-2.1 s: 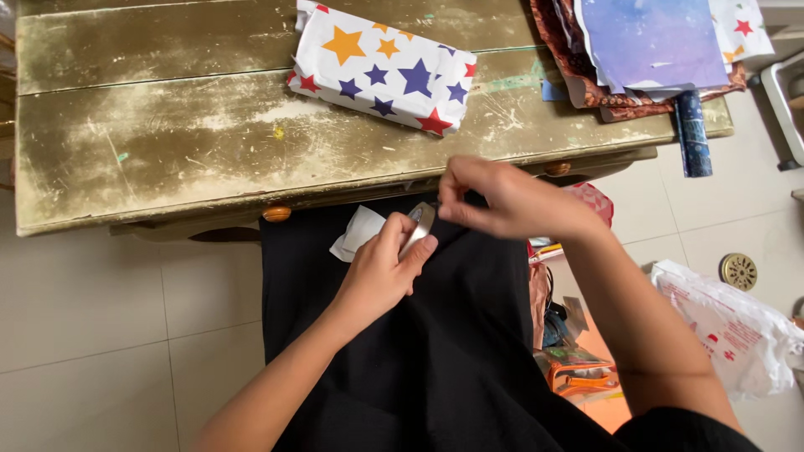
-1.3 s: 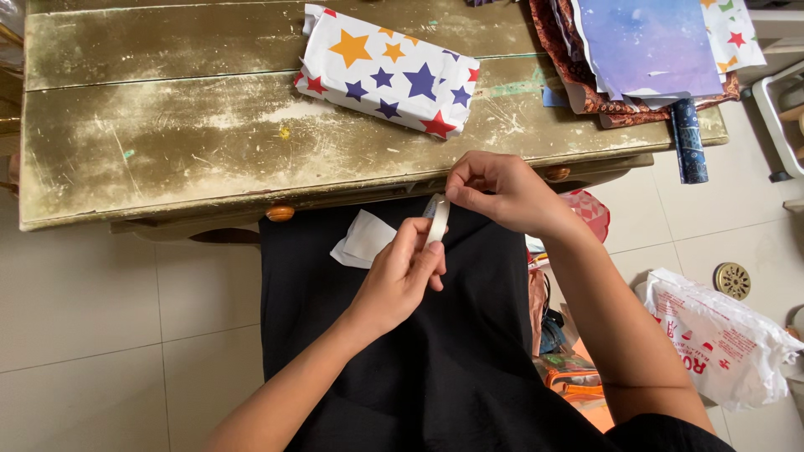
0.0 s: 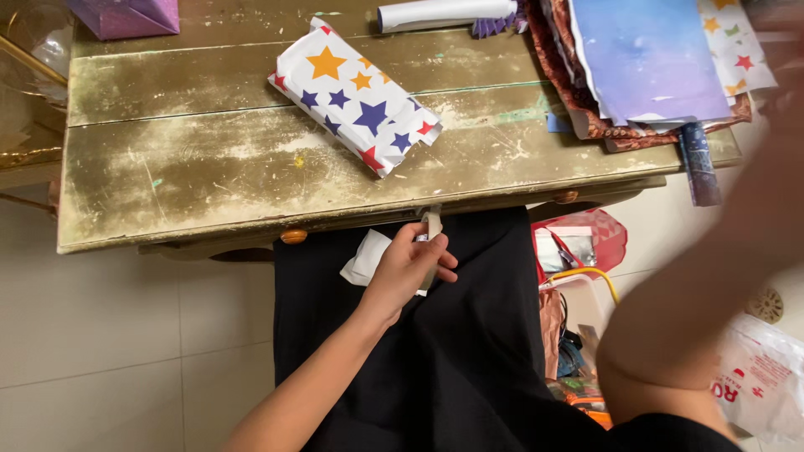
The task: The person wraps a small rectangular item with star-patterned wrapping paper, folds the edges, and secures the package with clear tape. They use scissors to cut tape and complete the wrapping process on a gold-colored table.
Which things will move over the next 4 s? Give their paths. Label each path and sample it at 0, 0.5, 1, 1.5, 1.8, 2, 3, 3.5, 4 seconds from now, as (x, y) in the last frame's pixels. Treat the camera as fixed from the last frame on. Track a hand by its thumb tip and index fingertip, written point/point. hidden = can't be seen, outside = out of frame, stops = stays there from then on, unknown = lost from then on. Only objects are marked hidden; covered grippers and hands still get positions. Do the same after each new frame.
roll of clear tape: (431, 249) (430, 243) (428, 245) (425, 243) (425, 244) (424, 246) (421, 241) (408, 247) (411, 240)
package wrapped in star paper: (356, 98) (356, 98) (356, 98) (356, 98) (364, 19) (371, 95) (427, 100) stops
white paper scrap: (376, 261) (376, 261) (376, 261) (376, 261) (376, 261) (376, 261) (376, 261) (376, 261) (361, 304)
left hand: (442, 236)/(441, 231) (443, 233)/(445, 228) (445, 239)/(445, 230) (438, 242)/(437, 237) (436, 245)/(437, 238) (439, 243)/(442, 236) (437, 234)/(441, 232) (419, 228)/(425, 232) (420, 224)/(427, 229)

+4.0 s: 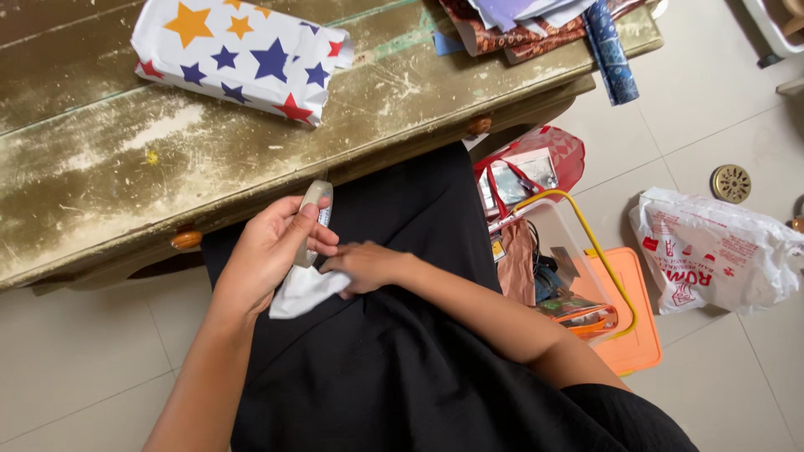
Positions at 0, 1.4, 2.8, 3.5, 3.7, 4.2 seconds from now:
roll of clear tape: (314, 222) (345, 216) (345, 216) (354, 216) (356, 230) (369, 225)
package wrapped in star paper: (241, 55) (160, 58) (169, 54) stops
black-handled scissors: hidden hidden outside (462, 161) (432, 181) (444, 144)
blue-purple wrapping paper sheet: (515, 6) (515, 6) outside outside stops
left hand: (312, 205)/(330, 207) (178, 67)/(147, 54) outside (359, 210)/(325, 188) (359, 210)/(343, 181) (380, 251)/(350, 205)
right hand: (347, 296)/(327, 272) (245, 106)/(220, 33) (551, 11)/outside (426, 186)/(423, 164) (450, 216)/(402, 206) (426, 209)/(427, 177)

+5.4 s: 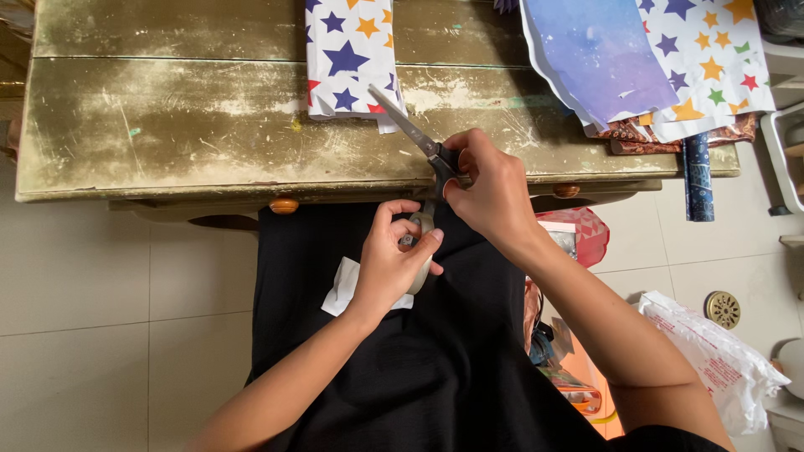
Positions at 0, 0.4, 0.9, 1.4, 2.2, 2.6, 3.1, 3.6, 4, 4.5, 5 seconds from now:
roll of clear tape: (418, 251) (417, 254) (432, 242) (414, 246) (412, 244) (411, 246) (412, 245) (414, 260) (445, 267) (461, 257) (444, 263)
black-handled scissors: (428, 148) (419, 136) (513, 162) (454, 152) (493, 169) (495, 225) (478, 219) (482, 244) (514, 192) (493, 193) (477, 148)
left hand: (438, 234)/(418, 209) (439, 233)/(421, 206) (444, 272)/(427, 231) (431, 254)/(414, 213) (428, 234)/(421, 202) (428, 234)/(422, 204) (426, 232)/(422, 205) (426, 250)/(426, 227) (462, 261)/(461, 233) (476, 260)/(465, 222) (457, 235)/(440, 205)
right hand: (452, 180)/(453, 146) (436, 165)/(446, 130) (467, 214)/(485, 178) (440, 182)/(460, 157) (478, 228)/(479, 177) (521, 270)/(504, 243) (503, 257)/(481, 232) (513, 285)/(483, 250) (492, 243)/(495, 209) (479, 225)/(488, 196) (475, 181)/(491, 151)

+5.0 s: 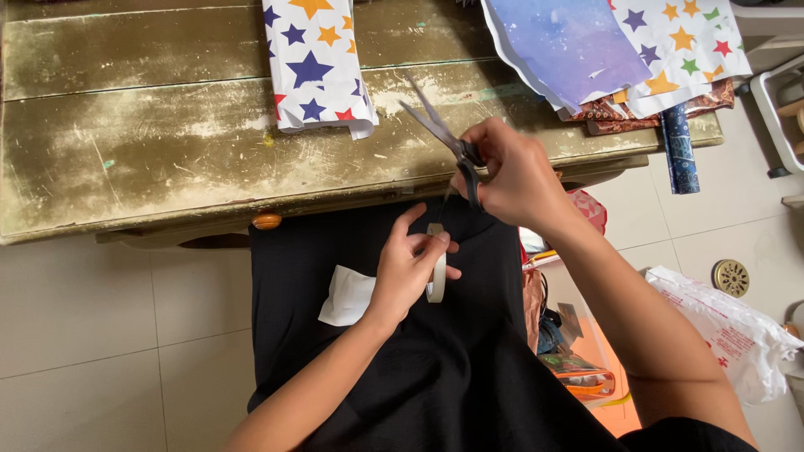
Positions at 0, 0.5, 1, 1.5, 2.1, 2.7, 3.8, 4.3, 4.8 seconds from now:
roll of clear tape: (436, 264) (434, 255) (431, 254) (428, 253) (425, 253) (430, 271) (449, 252) (468, 237) (453, 251)
black-handled scissors: (455, 147) (417, 139) (509, 184) (502, 212) (486, 211) (500, 229) (473, 147) (452, 130) (453, 120)
left hand: (444, 235)/(426, 207) (444, 229)/(437, 214) (441, 231)/(433, 209) (440, 232)/(436, 208) (437, 232)/(434, 210) (444, 250)/(442, 228) (466, 229)/(457, 206) (478, 222)/(457, 200) (468, 226)/(452, 197)
right hand: (456, 180)/(469, 149) (435, 170)/(441, 137) (517, 239)/(497, 194) (529, 255)/(505, 227) (510, 251)/(489, 228) (535, 276)/(511, 245) (463, 177)/(477, 148) (457, 162)/(465, 132) (450, 166)/(468, 119)

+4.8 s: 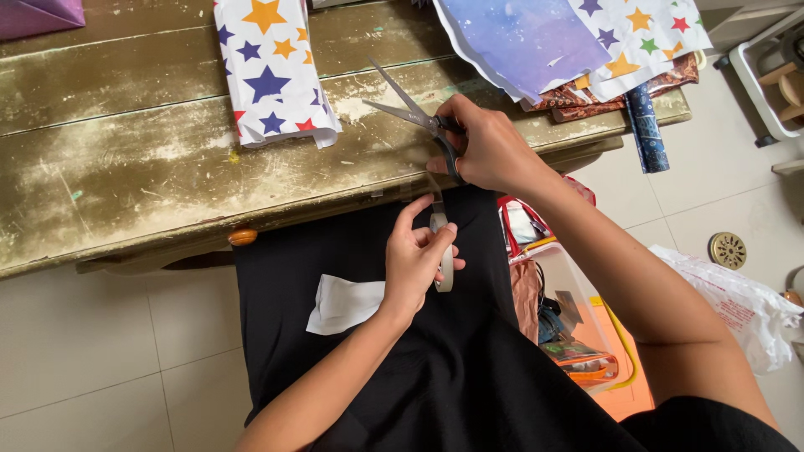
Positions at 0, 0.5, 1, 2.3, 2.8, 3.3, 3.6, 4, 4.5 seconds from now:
roll of clear tape: (441, 254) (441, 252) (441, 253) (480, 263) (480, 245) (470, 241) stops
black-handled scissors: (428, 123) (526, 204) (494, 204) (508, 187) (499, 163) (454, 131) (454, 133) (545, 190) (522, 199)
left hand: (453, 227)/(436, 199) (452, 229)/(442, 207) (451, 229)/(442, 210) (503, 246)/(492, 225) (492, 243)/(478, 210) (476, 215)/(467, 198) stops
right hand: (430, 170)/(443, 121) (554, 250)/(532, 218) (520, 241)/(508, 224) (493, 224)/(497, 194) (494, 192)/(510, 165) (461, 156)/(467, 130) (457, 156)/(468, 118) (560, 239)/(535, 198) (550, 237)/(537, 213)

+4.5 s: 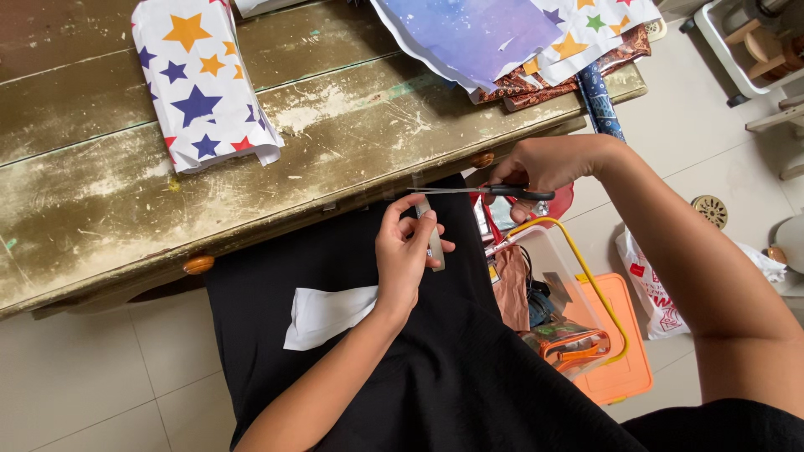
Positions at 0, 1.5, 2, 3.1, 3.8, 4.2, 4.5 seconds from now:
roll of clear tape: (430, 236) (363, 292) (353, 296) (312, 277) stops
black-handled scissors: (484, 191) (384, 206) (369, 223) (280, 172) (397, 243) (384, 241) (385, 239)
left hand: (432, 213)/(424, 198) (368, 272)/(368, 248) (365, 283)/(357, 252) (317, 248)/(311, 231) (313, 250)/(312, 237) stops
right hand: (514, 226)/(501, 203) (379, 254)/(379, 221) (364, 259)/(363, 231) (302, 190)/(295, 155) (412, 284)/(407, 259) (402, 280)/(392, 257) (404, 277)/(399, 255)

